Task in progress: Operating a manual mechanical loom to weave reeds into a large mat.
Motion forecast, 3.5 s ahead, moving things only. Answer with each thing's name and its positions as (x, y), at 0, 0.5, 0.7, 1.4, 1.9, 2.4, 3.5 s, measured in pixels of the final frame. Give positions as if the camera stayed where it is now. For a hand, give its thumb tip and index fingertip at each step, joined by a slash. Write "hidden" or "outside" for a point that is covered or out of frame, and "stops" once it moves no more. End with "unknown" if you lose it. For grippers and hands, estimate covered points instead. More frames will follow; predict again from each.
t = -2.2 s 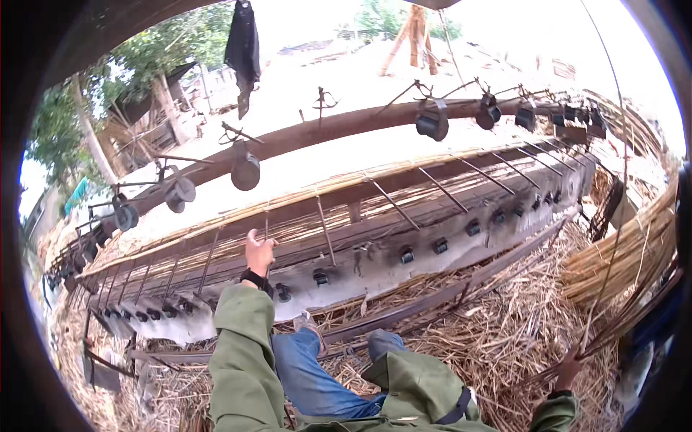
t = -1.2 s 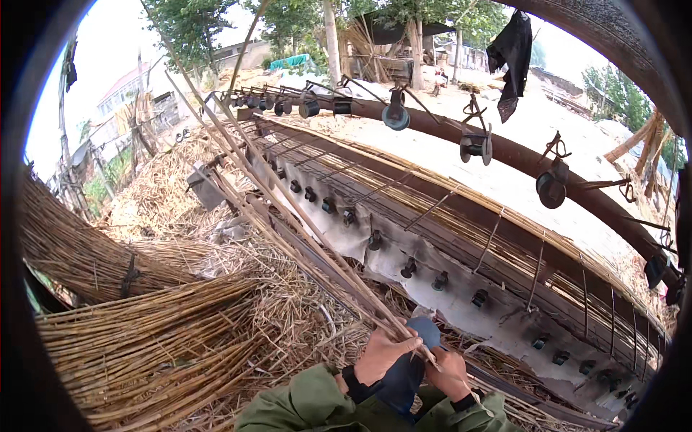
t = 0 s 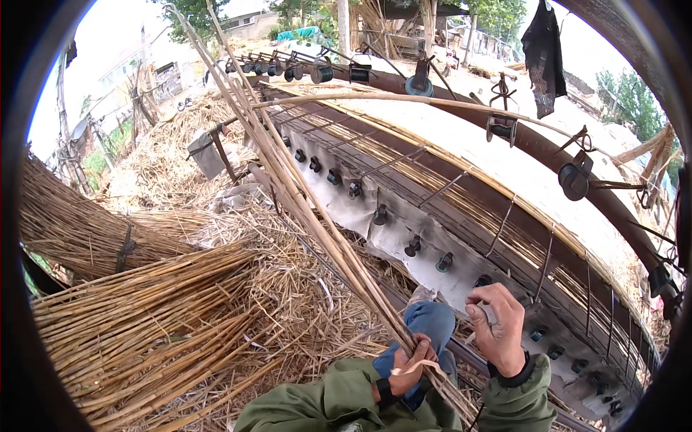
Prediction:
bunch of long reeds: (330, 243) (292, 232) (283, 227) (322, 252) (320, 246) (440, 356) (441, 365)
long bent reed: (411, 99) (502, 120) (518, 113) (447, 75) (487, 257) (541, 395) (600, 315)
left hand: (425, 341)/(428, 340) (420, 352)/(421, 353) (417, 357)/(417, 358) (428, 360)/(429, 364) (415, 347)/(417, 357) (391, 294)/(388, 313) (407, 311)/(414, 322)
right hand: (466, 309)/(473, 295) (284, 132)/(287, 126) (280, 127)/(282, 124) (297, 116)/(293, 111) (355, 205)/(360, 207) (489, 329)/(496, 324) (486, 251)/(493, 247)

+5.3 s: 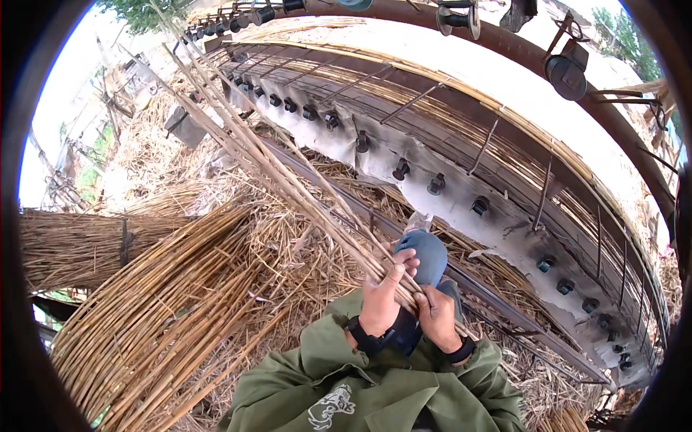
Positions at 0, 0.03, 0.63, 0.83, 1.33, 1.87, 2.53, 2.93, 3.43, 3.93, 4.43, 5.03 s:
bunch of long reeds: (314, 205) (314, 206) (447, 322) (458, 318) (502, 314) (484, 314) (335, 214) (271, 227) (278, 224) (264, 171) (271, 161) (292, 178)
long pale reed: hidden hidden (548, 343) (565, 362) (605, 310) (611, 309) (513, 203) (459, 95) (437, 98) (431, 95) (359, 119) (461, 111)
left hand: (399, 268)/(395, 251) (405, 271)/(404, 256) (397, 257)/(400, 271) (368, 220)/(379, 234) (413, 217)/(427, 225) (356, 198)/(366, 209) (375, 227)/(387, 216) (332, 240)/(338, 237) (334, 235)/(340, 236) (292, 167)/(294, 158) (193, 109)/(196, 108) (264, 136)/(272, 149)
right hand: (420, 295)/(421, 291) (419, 295)/(420, 292) (477, 317)/(485, 309) (530, 349)/(537, 342) (609, 323)/(614, 317) (606, 319)/(611, 315) (618, 288)/(623, 287) (608, 210)/(610, 210) (617, 204)/(616, 205) (620, 226)/(619, 226) (627, 272)/(627, 266) (620, 227)/(621, 219)

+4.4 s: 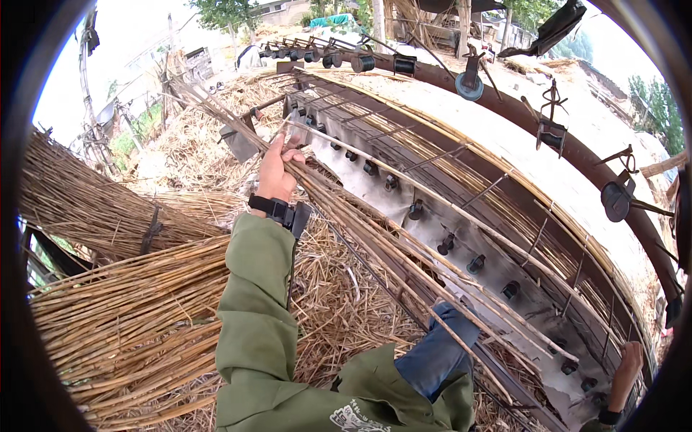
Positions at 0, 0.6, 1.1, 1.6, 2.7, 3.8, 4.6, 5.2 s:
bunch of long reeds: (346, 216) (381, 246) (374, 246) (365, 286) (514, 430) (465, 389) (494, 385) (502, 369)
long pale reed: (454, 211) (517, 204) hidden hidden hidden hidden hidden hidden
single reed stalk: hidden hidden hidden hidden hidden (556, 431) (613, 380) (605, 384)
left hand: (280, 138)/(284, 138) (364, 200)/(369, 214) (451, 314)/(453, 311) (401, 300)/(408, 309) (417, 311)/(413, 331) (411, 284)/(424, 292) (498, 312)/(500, 285) (486, 273)/(489, 277)
right hand: (626, 355)/(627, 350) (627, 317)/(629, 310) (467, 339)/(477, 323) (580, 252)/(583, 254) (460, 389)/(471, 386) (529, 415)/(537, 408) (594, 381)/(604, 370) (578, 378)/(587, 368)

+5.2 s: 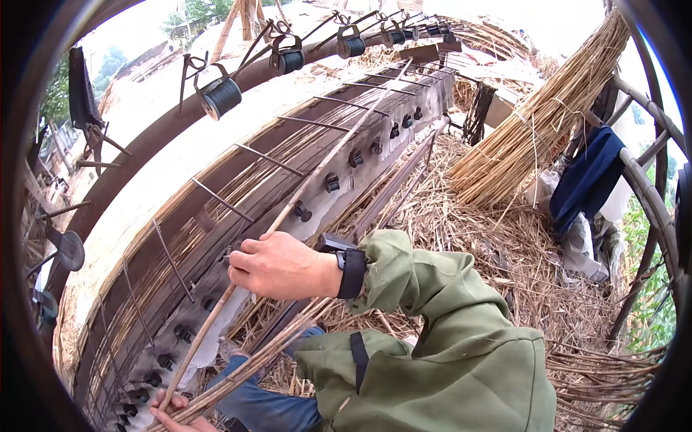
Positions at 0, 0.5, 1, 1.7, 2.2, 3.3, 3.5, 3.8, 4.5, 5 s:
bunch of long reeds: (254, 365) hidden outside (361, 315) (342, 316) outside outside outside outside (303, 351)
single reed stalk: (287, 214) (101, 340) hidden hidden hidden hidden hidden hidden hidden hidden
thin reed stalk: hidden hidden hidden hidden hidden (151, 391) (134, 338) (161, 391) (245, 341) (326, 175)
left hand: (149, 414)/(155, 403) outside outside outside (187, 431)/(193, 420) outside outside/(163, 429) outside/(162, 427) outside/(185, 430) outside
right hand: (256, 279)/(244, 269) (183, 220)/(178, 217) (203, 330)/(184, 322) (273, 422)/(270, 415) (264, 405)/(261, 396) (276, 348)/(268, 346) (286, 322)/(284, 316) (249, 333)/(239, 328) (235, 379)/(219, 378) (281, 255)/(279, 246)

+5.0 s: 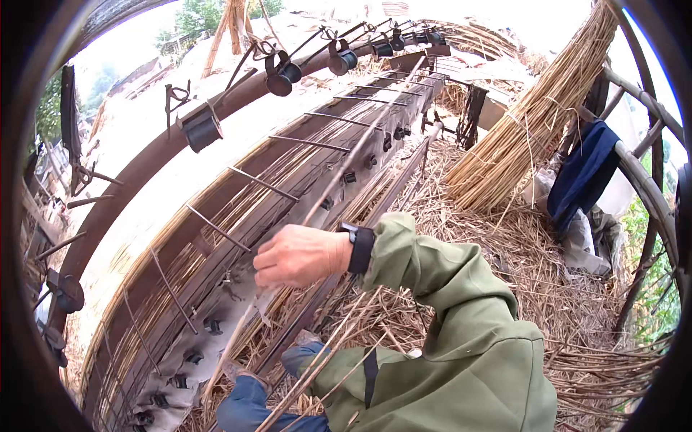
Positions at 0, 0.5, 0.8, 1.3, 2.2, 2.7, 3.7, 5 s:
bunch of long reeds: (308, 373) (281, 384) outside (261, 420) (278, 396) outside outside (269, 378)
thin reed stalk: (319, 205) (236, 185) hidden hidden hidden hidden hidden hidden
short reed piece: hidden hidden (338, 306) (201, 390) (184, 298) hidden hidden hidden
right hand: (279, 286)/(276, 278) (234, 314)/(216, 293) (266, 421)/(255, 409) (253, 385)/(240, 374) (229, 323)/(228, 314) (325, 360)/(321, 355) (168, 254)/(157, 249) (308, 274)/(297, 264)

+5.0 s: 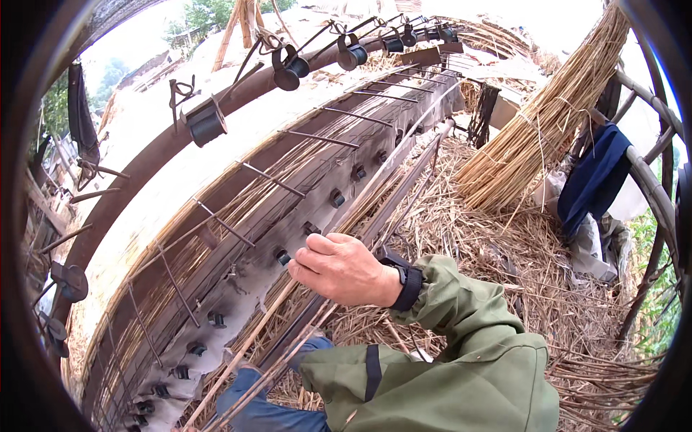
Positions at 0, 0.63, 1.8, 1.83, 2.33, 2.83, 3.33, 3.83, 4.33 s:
bunch of long reeds: (270, 373) (238, 413) outside outside outside hidden hidden hidden hidden
slender reed stalk: (346, 211) (214, 227) hidden hidden hidden hidden hidden hidden hidden
thin yellow reed: hidden hidden hidden hidden hidden outside (116, 346) hidden hidden
thick brown reed: hidden hidden hidden hidden hidden outside outside (124, 255) (242, 330)
left hand: outside (166, 421)/(164, 405) outside outside outside/(208, 430) outside (101, 371)/(104, 369) (219, 426)/(214, 414) (195, 388)/(195, 383)
right hand: (312, 272)/(301, 261) (240, 210)/(234, 204) (276, 389)/(266, 385) (276, 391)/(267, 388) (259, 406)/(257, 404) (256, 363)/(247, 363) (277, 323)/(278, 322) (166, 354)/(177, 347) (223, 348)/(225, 342)

